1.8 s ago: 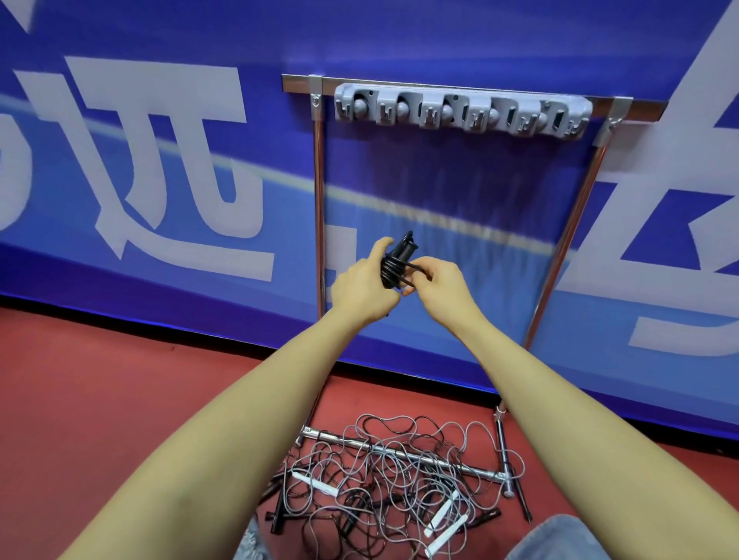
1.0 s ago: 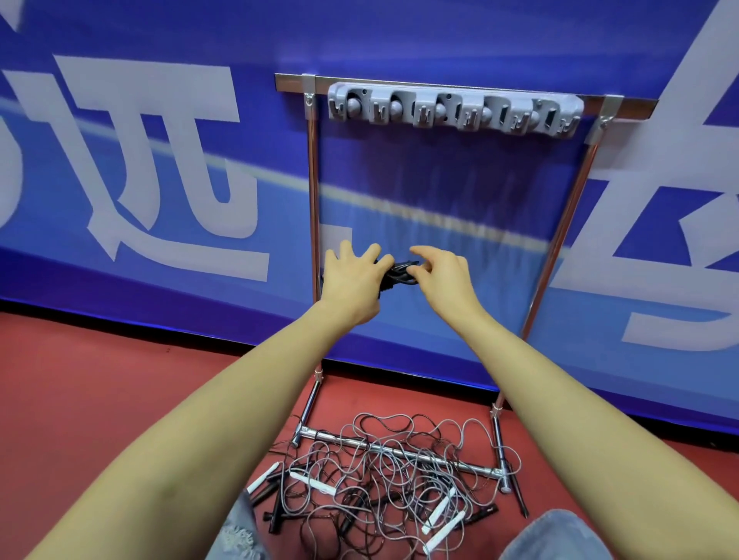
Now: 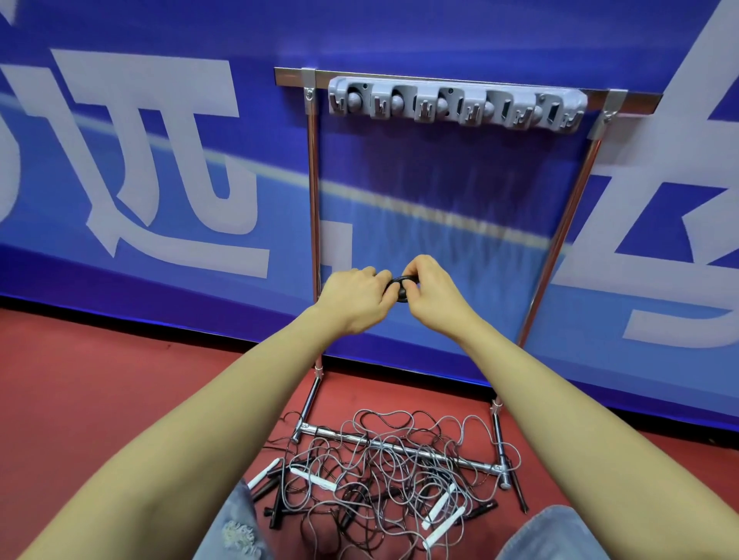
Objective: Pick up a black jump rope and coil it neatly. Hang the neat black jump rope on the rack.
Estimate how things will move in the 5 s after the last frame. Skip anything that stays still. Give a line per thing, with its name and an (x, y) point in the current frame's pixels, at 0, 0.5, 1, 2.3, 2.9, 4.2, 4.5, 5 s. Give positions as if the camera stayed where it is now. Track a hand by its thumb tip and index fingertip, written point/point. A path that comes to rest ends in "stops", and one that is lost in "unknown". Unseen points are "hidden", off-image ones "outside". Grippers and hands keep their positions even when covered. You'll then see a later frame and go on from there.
black jump rope: (400, 290) (397, 281) (397, 274) (395, 274) (390, 264) (325, 179) (347, 158) (338, 162)
left hand: (395, 280)/(377, 286) (394, 270)/(385, 271) (400, 270)/(391, 278) (381, 285)/(372, 265) (407, 263)/(382, 262) (325, 121)/(331, 120) (315, 144)/(316, 138) (325, 297)/(331, 298)
right hand: (410, 279)/(408, 282) (414, 281)/(402, 273) (412, 262)/(402, 259) (407, 241)/(407, 241) (395, 218)/(389, 221) (344, 112)/(337, 110) (351, 142)/(344, 131) (360, 297)/(347, 292)

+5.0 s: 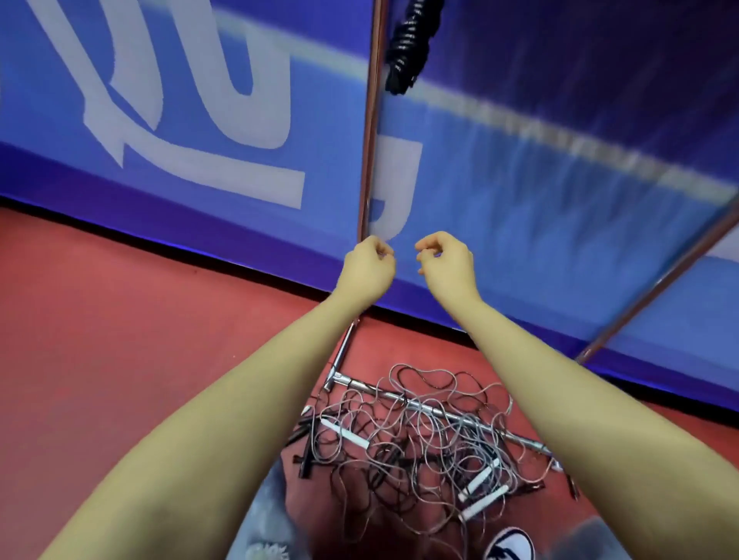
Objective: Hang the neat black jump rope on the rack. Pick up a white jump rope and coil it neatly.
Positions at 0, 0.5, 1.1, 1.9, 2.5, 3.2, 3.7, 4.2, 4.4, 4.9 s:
white-handled jump rope with gray cord: (412, 433) (412, 433) (397, 402) (431, 339) (508, 250) (594, 123) (613, 125) (574, 163) (592, 160) (560, 209)
left hand: (384, 255)/(392, 256) (375, 360)/(379, 363) (389, 380)/(390, 374) (432, 286)/(427, 298) (540, 26)/(542, 56) (497, 185)/(508, 196) (508, 194)/(535, 164) (532, 97)/(526, 113) (568, 14)/(566, 37) (540, 210)/(524, 211)
right hand: (433, 257)/(415, 249) (409, 360)/(402, 360) (404, 382)/(396, 382) (437, 318)/(436, 320) (452, 257)/(452, 255) (593, 47)/(586, 63) (661, 8)/(643, 21) (596, 80)/(563, 115) (499, 197)/(488, 193) outside/(621, 5)

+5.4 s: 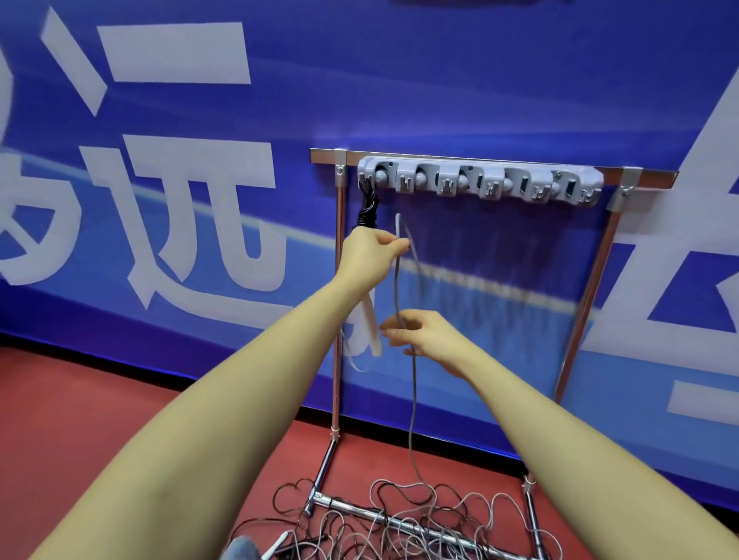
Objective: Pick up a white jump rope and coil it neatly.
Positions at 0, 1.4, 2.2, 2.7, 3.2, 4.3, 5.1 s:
white-handled jump rope with gray cord: (398, 306) (403, 331) (404, 335) (395, 329) (410, 343) (404, 338) (400, 335)
left hand: (407, 237)/(405, 253) (398, 325)/(400, 315) (380, 274)/(390, 268) (403, 285)/(401, 301) (398, 310)/(400, 297) (409, 314)/(411, 322) (405, 254)/(405, 278)
right hand: (387, 332)/(382, 329) (427, 238)/(414, 241) (417, 281)/(410, 282) (434, 267)/(430, 265) (425, 286)/(420, 288) (428, 273)/(420, 274) (402, 322)/(397, 329)

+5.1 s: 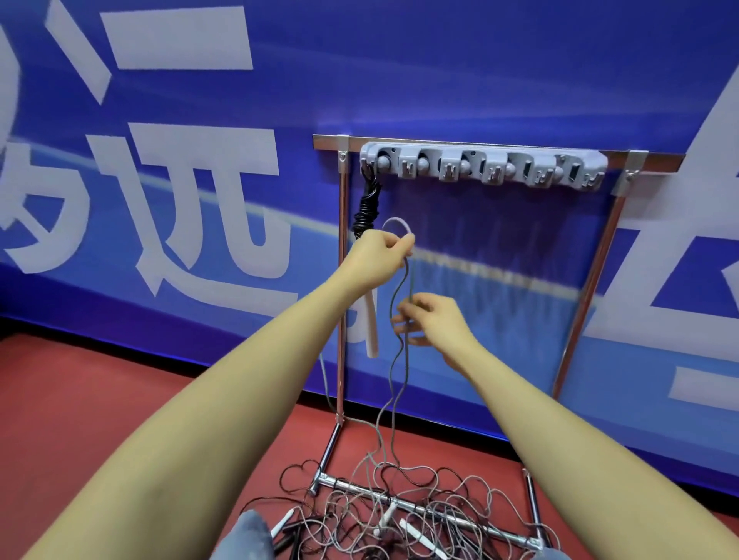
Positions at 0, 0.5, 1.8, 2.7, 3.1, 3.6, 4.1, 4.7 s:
white-handled jump rope with gray cord: (401, 318) (392, 321) (400, 320) (404, 312) (409, 321) (407, 320) (412, 296) (415, 296)
left hand: (406, 237)/(405, 262) (399, 295)/(399, 307) (408, 259)/(407, 275) (399, 287)/(404, 311) (396, 274)/(406, 270) (391, 297)/(389, 288) (391, 285)/(384, 295) (409, 262)/(388, 282)
right hand: (403, 305)/(398, 312) (439, 243)/(428, 247) (399, 325)/(397, 320) (433, 256)/(434, 265) (411, 276)/(399, 297) (403, 257)/(392, 284) (410, 265)/(409, 281) (422, 259)/(420, 294)

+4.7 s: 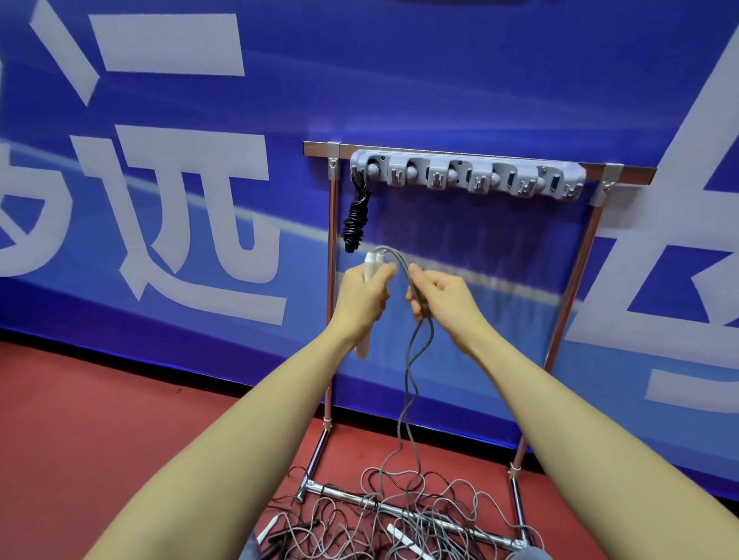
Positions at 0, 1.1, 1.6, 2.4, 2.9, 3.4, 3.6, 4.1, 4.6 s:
white-handled jump rope with gray cord: (404, 300) (395, 307) (416, 318) (398, 323) (392, 289) (397, 329) (408, 306) (403, 284) (407, 341)
left hand: (398, 267)/(377, 287) (377, 264)/(377, 280) (399, 323)/(395, 298) (358, 315)/(357, 315) (353, 303)/(354, 297) (339, 333)/(352, 325) (346, 319)/(358, 307) (359, 297)/(366, 288) (368, 328)/(371, 323)
right hand: (410, 265)/(409, 298) (431, 279)/(423, 314) (447, 287)/(440, 307) (435, 307)/(423, 311) (422, 314)/(425, 324) (409, 285)/(418, 293) (426, 295)/(434, 310) (416, 328)/(422, 336) (413, 296)/(423, 299)

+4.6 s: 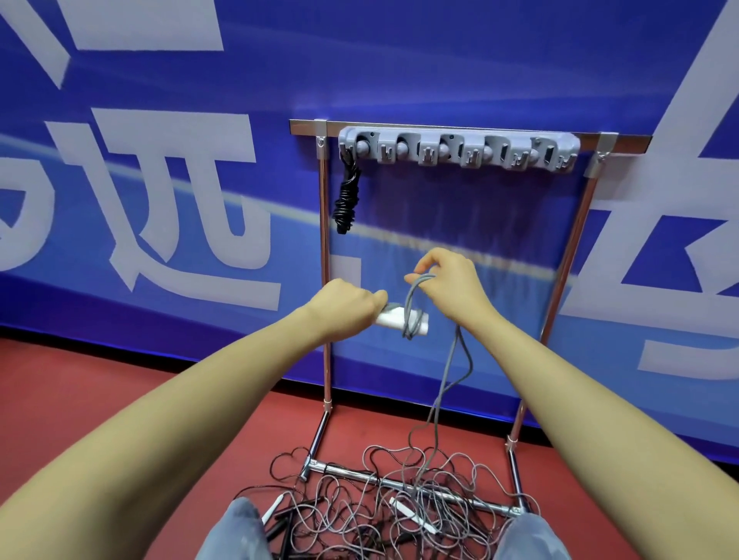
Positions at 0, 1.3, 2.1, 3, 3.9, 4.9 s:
white-handled jump rope with gray cord: (402, 320) (398, 320) (410, 265) (420, 283) (406, 319) (390, 283)
left hand: (362, 309)/(365, 303) (358, 307)/(361, 302) (369, 287)/(376, 271) (383, 276)/(383, 278) (365, 293)/(376, 297) (349, 294)/(355, 284)
right hand: (406, 275)/(417, 277) (409, 269)/(416, 273) (408, 310)/(415, 324) (429, 298)/(422, 304) (421, 278)/(424, 276) (406, 297)/(408, 300)

